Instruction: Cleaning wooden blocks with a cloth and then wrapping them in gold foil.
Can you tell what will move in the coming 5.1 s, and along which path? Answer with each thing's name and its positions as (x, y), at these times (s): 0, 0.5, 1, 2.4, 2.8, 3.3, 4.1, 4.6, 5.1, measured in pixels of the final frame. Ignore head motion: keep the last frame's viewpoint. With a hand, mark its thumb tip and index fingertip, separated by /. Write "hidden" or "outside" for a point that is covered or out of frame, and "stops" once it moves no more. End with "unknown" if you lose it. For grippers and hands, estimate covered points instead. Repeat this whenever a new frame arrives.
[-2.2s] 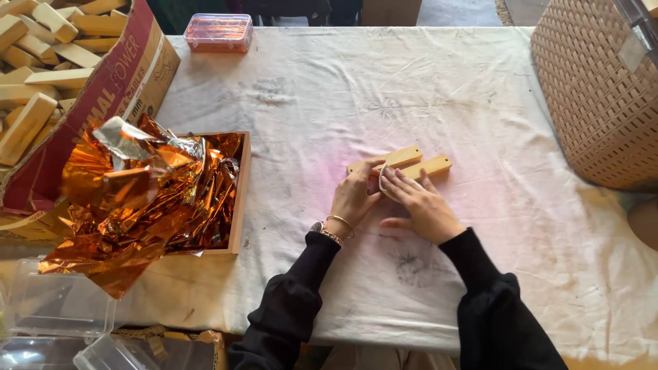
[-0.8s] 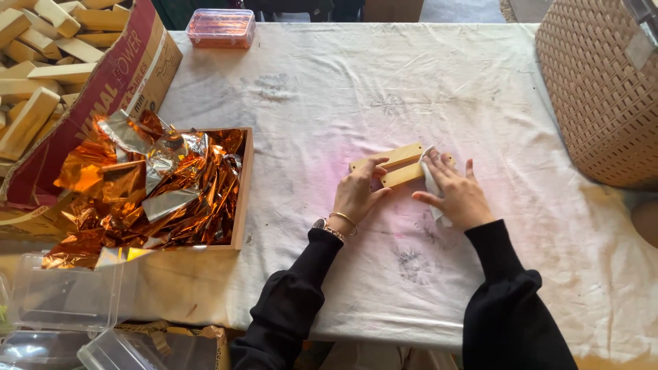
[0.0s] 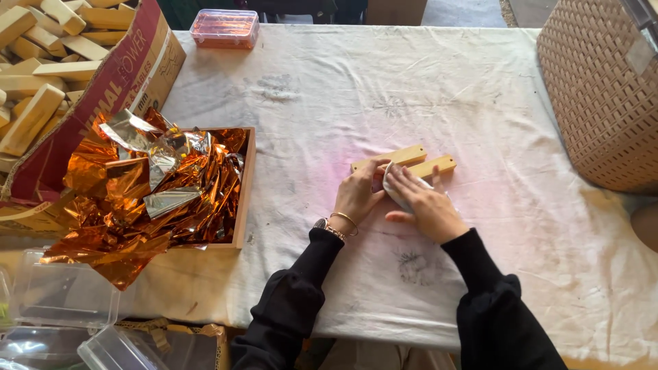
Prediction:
small white cloth: (399, 190) (412, 186) (419, 188) (418, 188) (420, 171) (431, 175) (415, 176) (405, 186) (393, 186)
left hand: (387, 189)/(387, 159) (388, 188)/(387, 159) (387, 187)/(385, 164) (386, 188)/(385, 156) (386, 191)/(389, 167) (384, 192)/(387, 161) (396, 189)/(387, 178) (392, 189)/(387, 185) (390, 189)/(388, 162)
right hand: (387, 216)/(390, 173) (386, 220)/(388, 173) (385, 219)/(389, 173) (406, 193)/(387, 177) (436, 186)/(416, 166) (434, 197)/(430, 162) (425, 189)/(413, 166) (414, 196)/(399, 180) (401, 195)/(394, 182)

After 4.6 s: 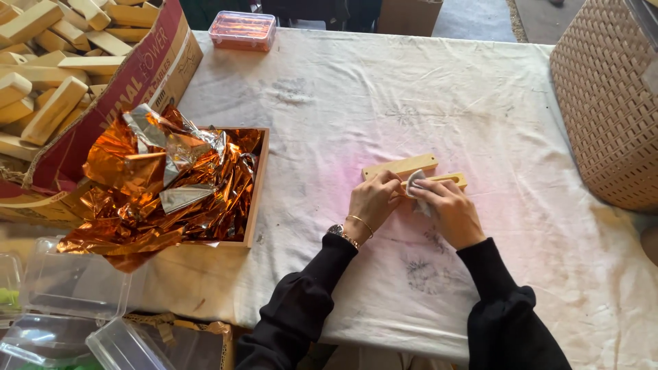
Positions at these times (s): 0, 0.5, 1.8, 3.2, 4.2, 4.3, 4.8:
wooden block with holes: (400, 166) (400, 166) (400, 166) (417, 170) (422, 180) stops
wooden block with holes and groove: (434, 183) (433, 182) (425, 185) (421, 191) stops
small white cloth: (418, 192) (406, 192) (426, 183) (572, 186) stops
left hand: (403, 195)/(399, 191) (401, 194)/(401, 168) (404, 199)/(400, 170) (389, 183)/(382, 164) (382, 188)/(383, 159) (383, 189)/(381, 156) (382, 186)/(379, 154)
right hand: (425, 203)/(412, 186) (412, 201)/(406, 188) (429, 196)/(417, 185) (444, 194)/(474, 156) (451, 195)/(454, 171) stops

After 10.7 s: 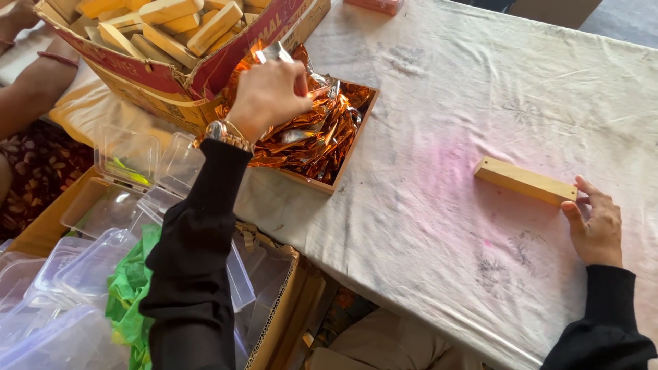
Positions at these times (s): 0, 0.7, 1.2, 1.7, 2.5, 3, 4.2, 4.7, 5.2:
gold and silver foil sheet: hidden (314, 126) (315, 126) (391, 137) (521, 155) (539, 165) (528, 195) (536, 182) (529, 179)
left hand: (304, 94)/(296, 91) (325, 196)/(322, 189) (280, 79)/(267, 71) (269, 56)/(256, 26) (514, 143)/(520, 110) (490, 145)/(491, 140) (499, 178)/(505, 147) (503, 180)/(511, 141) (495, 175)/(504, 139)
right hand: (562, 202)/(581, 181) (323, 173)/(312, 146) (320, 168)/(314, 152) (290, 157)/(289, 110) (557, 152)/(519, 133) (575, 180)/(568, 178) (577, 186)/(607, 186) (579, 186)/(605, 196) (562, 189)/(569, 170)

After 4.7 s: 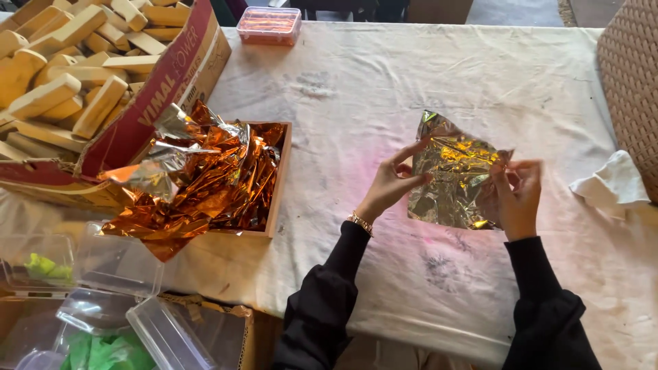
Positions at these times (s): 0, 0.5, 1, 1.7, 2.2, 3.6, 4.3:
wooden block with holes: hidden hidden hidden hidden hidden (469, 158) (428, 137)
wooden block with holes and groove: hidden hidden hidden hidden hidden (464, 166) (421, 143)
gold and silver foil sheet: (459, 173) (452, 171) (446, 173) (466, 163) (472, 166) (382, 149) (388, 149)
left hand: (430, 179)/(427, 142) (423, 175)/(421, 141) (423, 167)/(416, 138) (449, 178)/(442, 151) (437, 172)/(469, 154) (396, 164)/(392, 157) (421, 175)/(417, 173)
right hand: (495, 167)/(517, 171) (482, 174)/(482, 156) (482, 182)/(483, 160) (477, 181)/(489, 144) (469, 181)/(486, 137) (475, 186)/(490, 170) (434, 159)/(431, 148)

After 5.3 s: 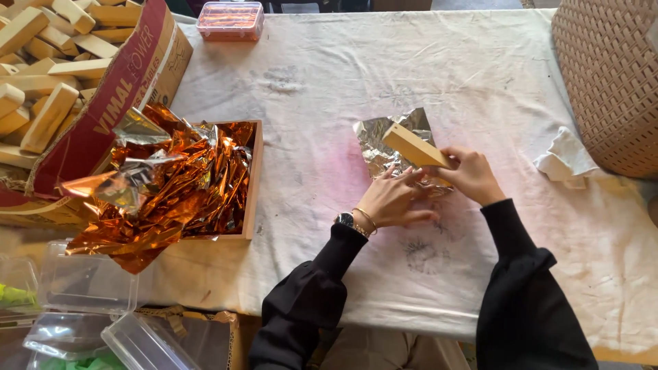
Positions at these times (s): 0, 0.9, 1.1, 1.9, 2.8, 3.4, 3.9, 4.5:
wooden block with holes: (418, 144) (441, 136) (424, 149) (413, 171) (413, 167) stops
wooden block with holes and groove: (413, 152) (434, 143) (418, 158) (413, 180) (413, 176) (412, 172) stops
gold and silver foil sheet: (399, 151) (407, 152) (408, 150) (410, 149) (410, 149) (414, 150) (411, 145) (413, 142)
left hand: (434, 214)/(432, 191) (404, 182)/(381, 126) (405, 183)/(378, 129) (393, 186)/(395, 150) (384, 176)/(379, 161) (394, 174)/(388, 153) (398, 198)/(403, 161) (393, 175)/(390, 161)
right hand: (428, 171)/(435, 156) (438, 162)/(455, 144) (424, 170)/(438, 150) (430, 187)/(433, 164) (444, 177)/(442, 163) (436, 185)/(440, 158) (432, 200)/(434, 156) (438, 180)/(437, 157)

